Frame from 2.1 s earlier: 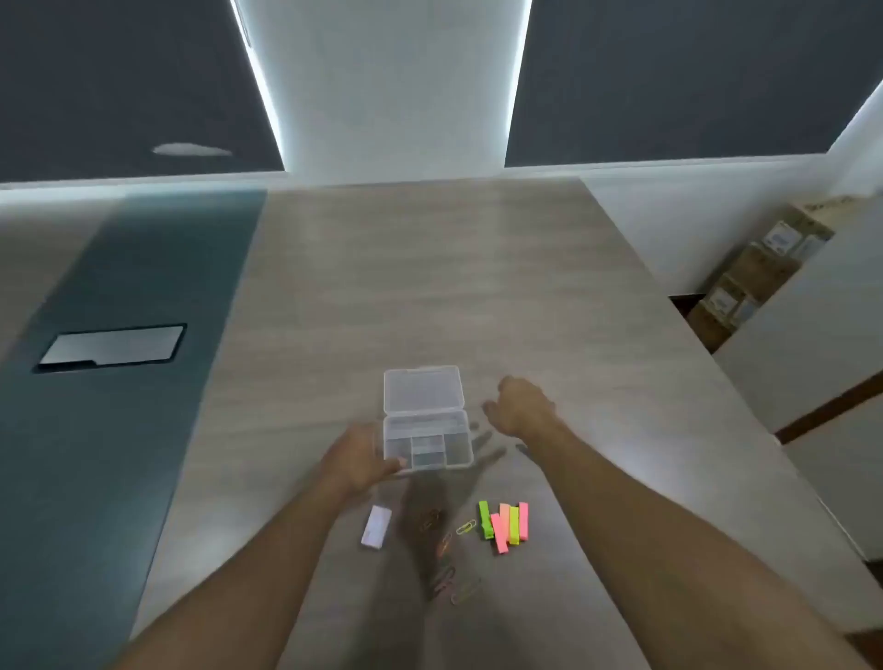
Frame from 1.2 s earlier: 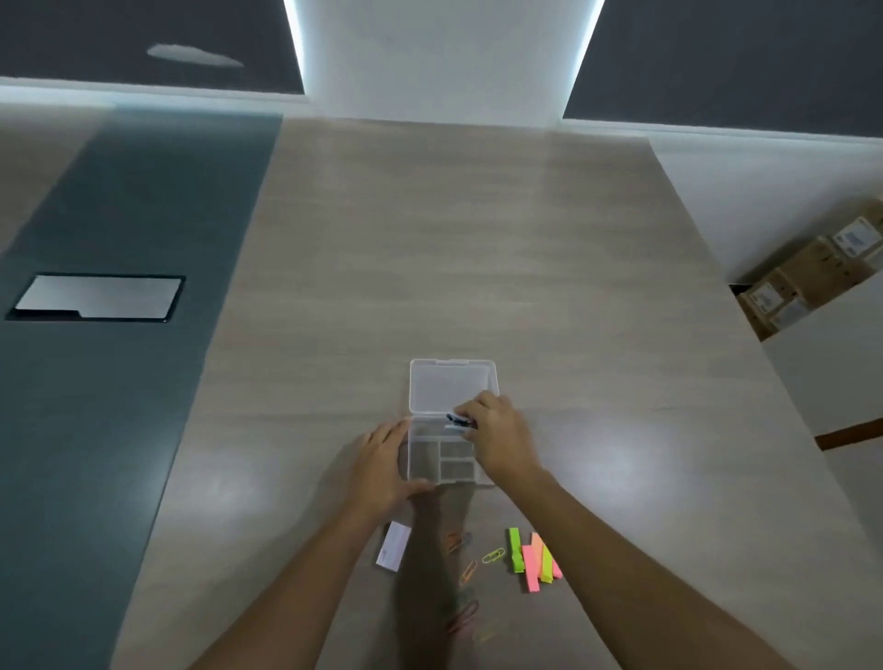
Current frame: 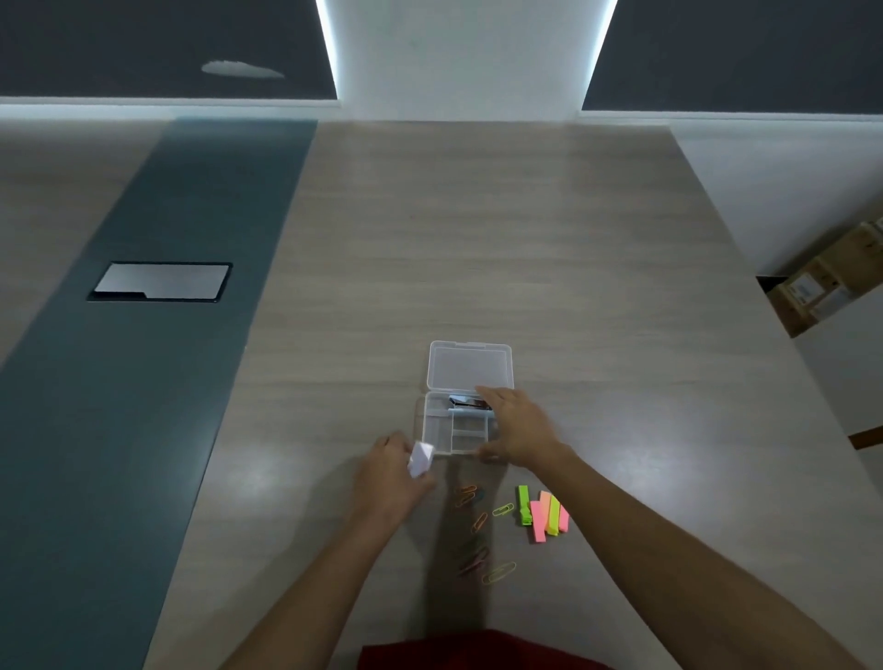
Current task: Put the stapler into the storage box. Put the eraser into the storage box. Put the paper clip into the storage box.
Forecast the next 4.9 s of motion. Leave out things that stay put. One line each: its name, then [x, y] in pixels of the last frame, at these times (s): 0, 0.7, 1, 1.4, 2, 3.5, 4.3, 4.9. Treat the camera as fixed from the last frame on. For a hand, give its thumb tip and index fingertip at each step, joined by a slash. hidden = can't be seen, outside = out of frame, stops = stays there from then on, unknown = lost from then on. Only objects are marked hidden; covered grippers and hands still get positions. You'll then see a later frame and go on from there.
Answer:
white eraser: [421, 459] [435, 437] stops
bunch of small orange paper clips: [466, 495] [466, 495] [466, 495] [466, 496] [467, 448] stops
small yellow paper clip: [504, 510] [504, 510] [504, 510] [504, 510] [504, 510] [504, 510] [495, 509] [474, 449]
left hand: [432, 473]/[412, 455] [436, 461]/[426, 419] [438, 456]/[422, 407] [437, 457]/[420, 413] stops
right hand: [475, 452]/[481, 385] [475, 498]/[480, 475] [465, 512]/[464, 483] [470, 528]/[468, 483] [467, 459]/[470, 449] [472, 447]/[476, 445] [506, 508]/[499, 488] [473, 485]/[471, 479]

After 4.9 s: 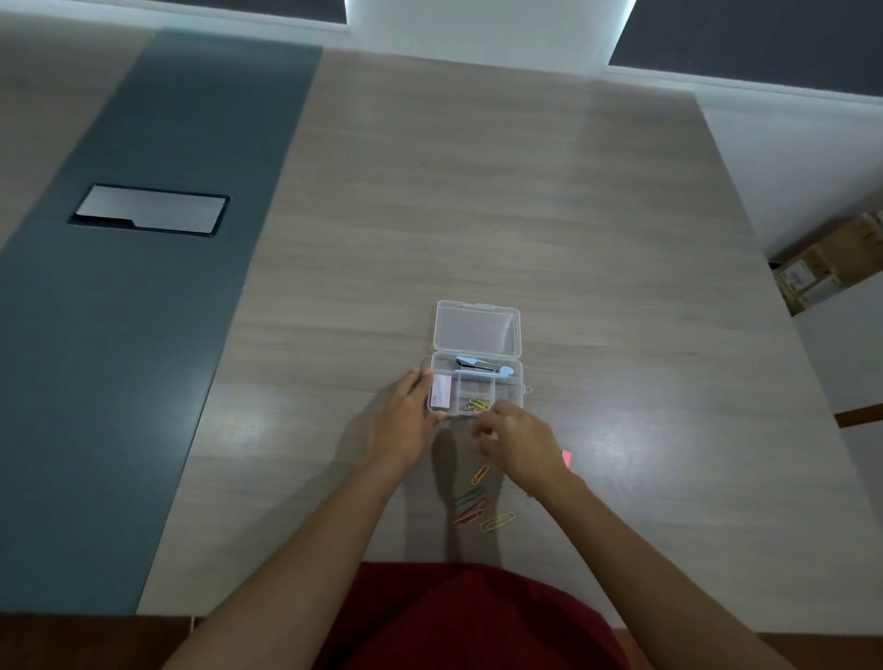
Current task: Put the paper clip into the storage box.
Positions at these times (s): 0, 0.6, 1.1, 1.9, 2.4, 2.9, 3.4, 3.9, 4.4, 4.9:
orange paper clip: [480, 474] [476, 405] [478, 407] hidden hidden hidden hidden hidden hidden hidden
bunch of red and green paper clips: [470, 506] [470, 506] [469, 512] [469, 516] [467, 509] [487, 376] [473, 379] [511, 444] stops
large yellow paper clip: [497, 522] [497, 522] [497, 522] [497, 522] [497, 522] [497, 522] [497, 522] [492, 527] [486, 453] [479, 400]
left hand: [442, 412]/[427, 371] [441, 412]/[428, 371] [442, 412]/[427, 370] [441, 411]/[427, 371] [442, 412]/[427, 370] [441, 412]/[427, 372] [441, 412]/[428, 371] [441, 414]/[428, 373] [452, 413]/[435, 364] [452, 430]/[436, 382]
right hand: [479, 437]/[477, 432] [484, 404]/[486, 404] [473, 495]/[471, 480] [472, 515]/[474, 502] [481, 518]/[475, 497] [497, 391]/[491, 380] [479, 393]/[480, 374] [500, 524]/[497, 505] [497, 456]/[494, 454] [493, 403]/[487, 392]

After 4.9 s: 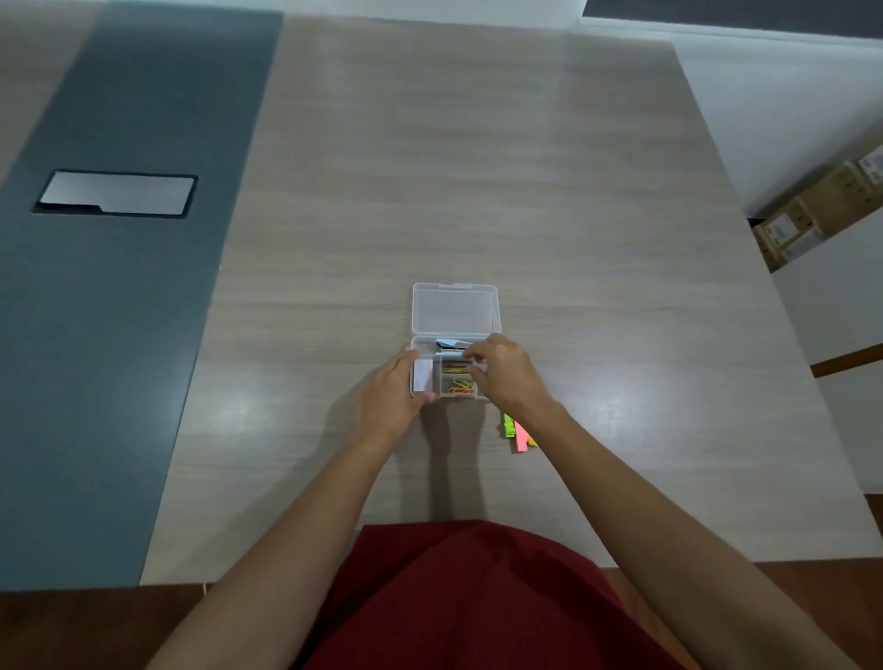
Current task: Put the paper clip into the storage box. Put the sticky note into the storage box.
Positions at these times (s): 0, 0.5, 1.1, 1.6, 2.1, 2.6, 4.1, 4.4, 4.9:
yellow and pink sticky note strips: [533, 441] [545, 422] [498, 393] [482, 404] [482, 404] [482, 404] [482, 404] [482, 404] hidden
pink and orange sticky note strips: [521, 438] [521, 438] [521, 438] [525, 419] [529, 409] [501, 386] [482, 388] stops
green sticky note strip: [508, 426] [508, 426] [508, 426] [508, 426] [508, 426] [508, 426] [508, 426] [514, 409] [491, 393]
right hand: [474, 366]/[467, 357] [533, 424]/[546, 410] [485, 388]/[495, 375] [511, 428]/[528, 408] [523, 395]/[532, 400] [497, 390]/[505, 377] [500, 391]/[513, 389] [502, 414]/[522, 404] [472, 391]/[481, 386]

